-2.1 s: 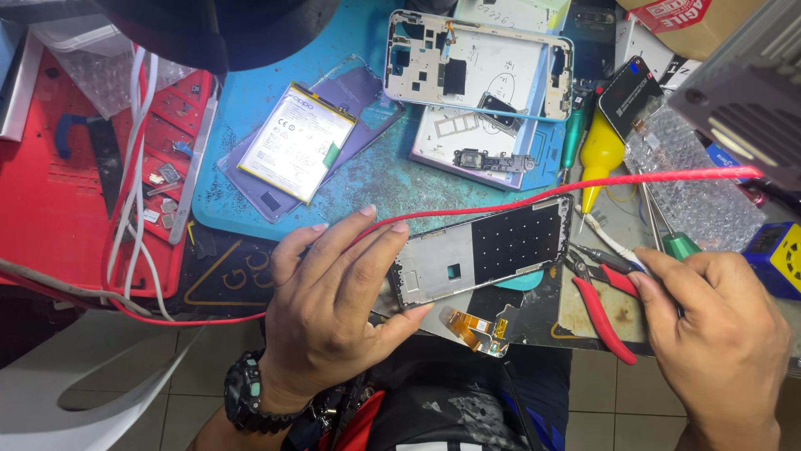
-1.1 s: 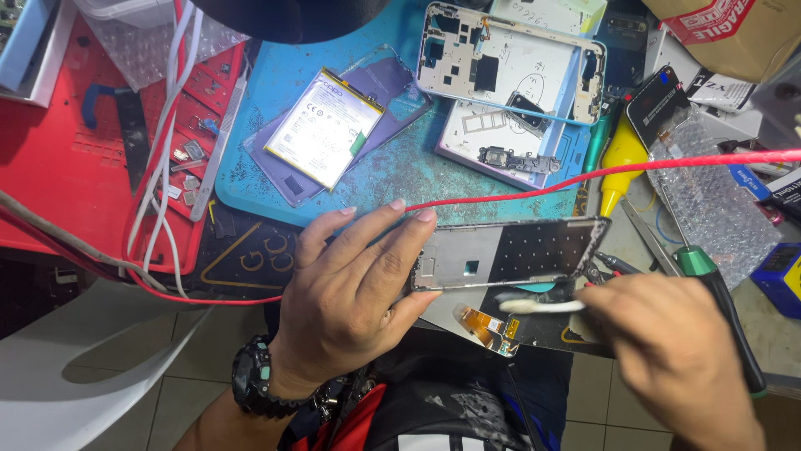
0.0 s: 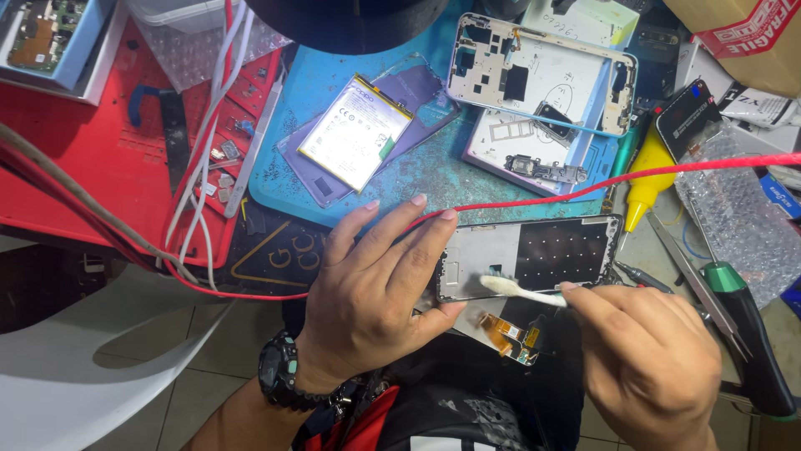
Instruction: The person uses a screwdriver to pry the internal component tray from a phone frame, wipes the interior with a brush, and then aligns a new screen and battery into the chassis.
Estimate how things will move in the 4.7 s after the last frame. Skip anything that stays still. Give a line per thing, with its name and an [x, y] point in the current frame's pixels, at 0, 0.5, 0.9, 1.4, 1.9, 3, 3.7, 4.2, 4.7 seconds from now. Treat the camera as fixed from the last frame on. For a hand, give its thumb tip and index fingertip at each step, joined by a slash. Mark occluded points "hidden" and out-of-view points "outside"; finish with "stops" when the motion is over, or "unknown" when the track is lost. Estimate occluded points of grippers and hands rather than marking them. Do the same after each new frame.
white and blue toothbrush: [566, 301] [599, 313] [684, 282] [658, 266] [712, 267] [703, 323] stops
phone chassis frame: [526, 257] [528, 263] [530, 267] [528, 260] [533, 266] [524, 283] stops
bubble wrap sleeve: [738, 213] [738, 213] [738, 213] [738, 213] [738, 213] [744, 208] [756, 165] outside outside
left hand: [459, 305]/[448, 217] [463, 316]/[452, 221] [468, 314]/[452, 220] [462, 311]/[453, 221] [473, 323]/[465, 251] [453, 331]/[423, 273] [450, 328]/[418, 271] [453, 324]/[421, 269] [438, 339]/[413, 298]
right hand: [580, 324]/[559, 296] [626, 327]/[616, 305] [701, 292]/[694, 281] [690, 284]/[685, 277] [721, 282]/[722, 266] [694, 146]/[720, 120] [769, 152]/outside unknown

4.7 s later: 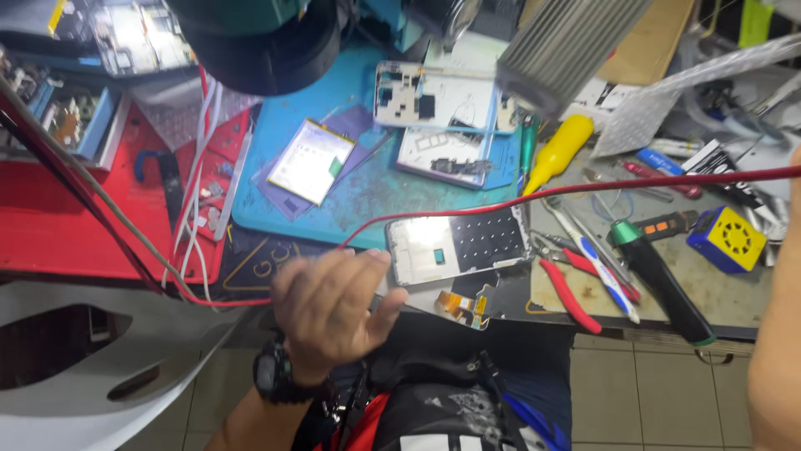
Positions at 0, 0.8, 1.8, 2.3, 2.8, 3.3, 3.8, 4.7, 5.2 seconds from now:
phone chassis frame: [458, 243] [458, 243] [458, 243] [528, 237] [509, 211] [491, 221] [530, 261] [541, 243] [548, 285]
new phone screen with flex cable: hidden hidden [726, 244] [734, 271] [705, 280] [650, 272] [590, 235] [567, 276] [564, 281]
bubble wrap sleeve: [713, 73] outside hidden hidden hidden hidden hidden hidden hidden
left hand: [405, 285]/[382, 254] [747, 59]/outside [642, 236]/[612, 233] [507, 270]/[515, 200] [512, 176]/[518, 144] [479, 213]/[475, 165] [519, 277]/[518, 219] [530, 306]/[526, 248] [514, 270]/[526, 221]
right hand: [739, 74]/[762, 42] outside outside/[748, 191] [793, 271]/[721, 228] [668, 348]/[703, 260] [593, 334]/[693, 227] [534, 316]/[612, 225] [529, 313]/[582, 246] [528, 310]/[561, 265]

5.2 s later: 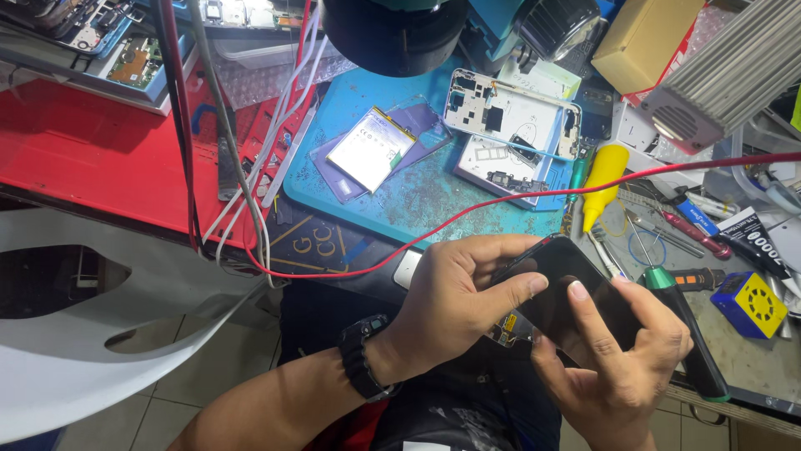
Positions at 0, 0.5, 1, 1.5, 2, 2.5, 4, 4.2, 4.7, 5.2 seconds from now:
phone chassis frame: [569, 301] [568, 299] [562, 294] [558, 279] [550, 282] [549, 289] [545, 303] [554, 306] [548, 301] [548, 315]
new phone screen with flex cable: [578, 303] [574, 301] [566, 297] [560, 279] [553, 280] [555, 285] hidden hidden hidden hidden
left hand: [538, 285]/[549, 244] [535, 285]/[542, 244] [535, 275]/[549, 248] [508, 253]/[519, 225] [506, 253]/[515, 232] [518, 266]/[515, 237] [533, 291]/[530, 216] [544, 305]/[546, 229] [537, 296]/[535, 234] [532, 293]/[530, 227]
right hand: [537, 332]/[574, 290] [537, 327]/[580, 301] [535, 334]/[575, 302] [610, 321]/[638, 282] [597, 315]/[610, 292] [586, 326]/[586, 322] [567, 328]/[574, 279] [568, 314]/[573, 293] [569, 313]/[578, 312] [583, 332]/[586, 327]

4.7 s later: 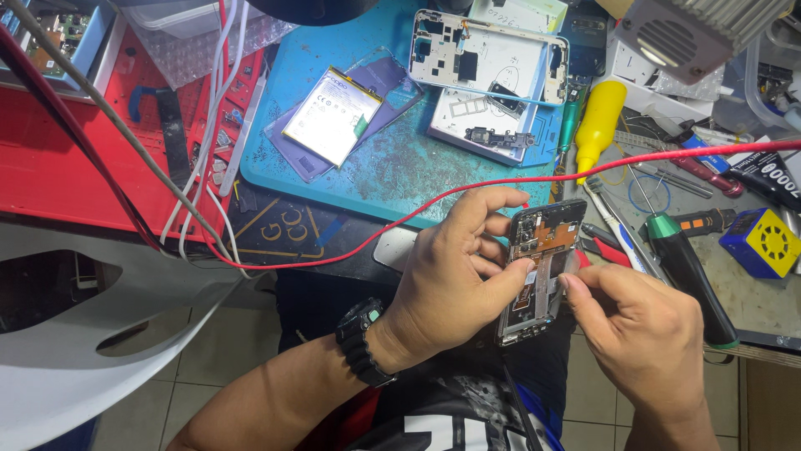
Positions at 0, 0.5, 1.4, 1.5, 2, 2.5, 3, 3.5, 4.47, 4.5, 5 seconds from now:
phone chassis frame: [541, 271] [542, 285] [556, 282] [557, 282] [552, 276] [551, 273] [548, 274] [556, 274] [580, 292] [579, 292] [555, 294]
left hand: [527, 267]/[521, 198] [521, 264]/[516, 191] [541, 286]/[526, 220] [546, 289]/[534, 234] [532, 272]/[541, 250] [529, 266]/[523, 252] [530, 264]/[521, 249] [536, 279]/[535, 244] [554, 306]/[553, 237] [555, 306]/[554, 249] [535, 295]/[538, 269]
right hand: [568, 279]/[578, 276] [586, 296]/[589, 291] [538, 286]/[542, 261] [540, 283]/[544, 261] [539, 296]/[551, 244] [535, 293]/[550, 241] [531, 298]/[544, 241] [530, 296]/[548, 246] [561, 297]/[572, 270] [559, 298]/[571, 270] [539, 302]/[549, 271]

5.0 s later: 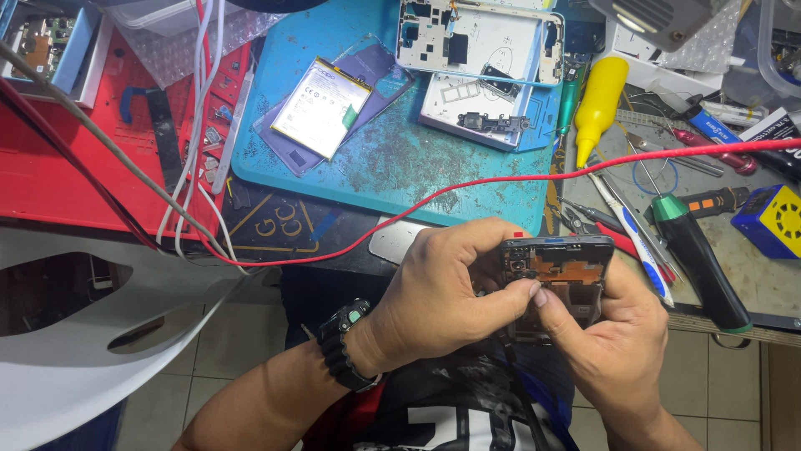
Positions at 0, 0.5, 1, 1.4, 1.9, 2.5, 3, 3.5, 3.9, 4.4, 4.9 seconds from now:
phone chassis frame: [554, 284] [540, 282] [542, 279] [526, 273] [530, 274] [530, 273] [539, 274] stops
left hand: [531, 286]/[535, 259] [517, 287]/[521, 268] [524, 303]/[514, 249] [508, 273]/[512, 255] [517, 282]/[519, 256] [515, 273]/[520, 250] [523, 278]/[502, 227] [516, 260]/[509, 246] [514, 267]/[513, 255] stops
right hand: [539, 291]/[550, 260] [527, 294]/[531, 263] [532, 289]/[531, 260] [536, 287]/[530, 238] [539, 285]/[533, 236] [541, 286]/[535, 232] [517, 307]/[541, 241] [525, 293]/[535, 235] stops

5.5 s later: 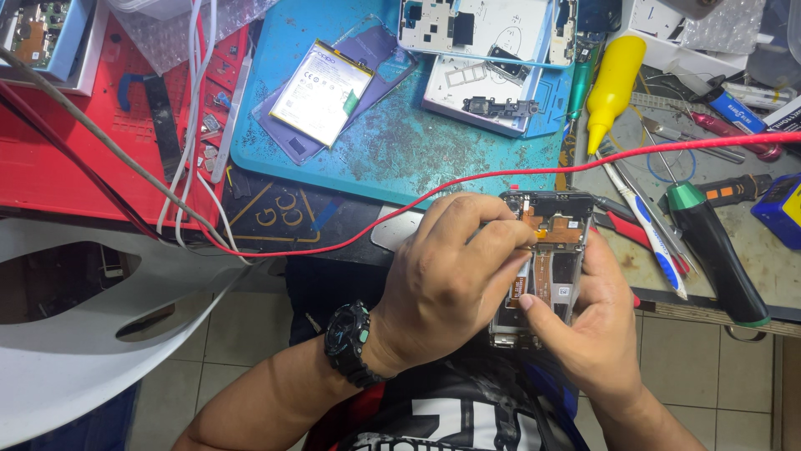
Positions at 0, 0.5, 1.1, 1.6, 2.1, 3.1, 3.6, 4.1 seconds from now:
phone chassis frame: [542, 267] [548, 258] [557, 257] [551, 265] [538, 265] [547, 269] [543, 273] [566, 276]
left hand: [524, 258]/[527, 232] [513, 279]/[502, 176] [533, 285]/[519, 205] [527, 281]/[519, 238] [515, 280]/[507, 249] [522, 291]/[524, 255] [517, 292]/[524, 267] [530, 303]/[529, 279]
right hand: [528, 295]/[546, 226] [532, 265]/[537, 232] [542, 268]/[546, 245] [536, 280]/[545, 251] [530, 280]/[535, 251] [535, 282]/[543, 257] [529, 290]/[539, 261] [551, 290]/[560, 271]

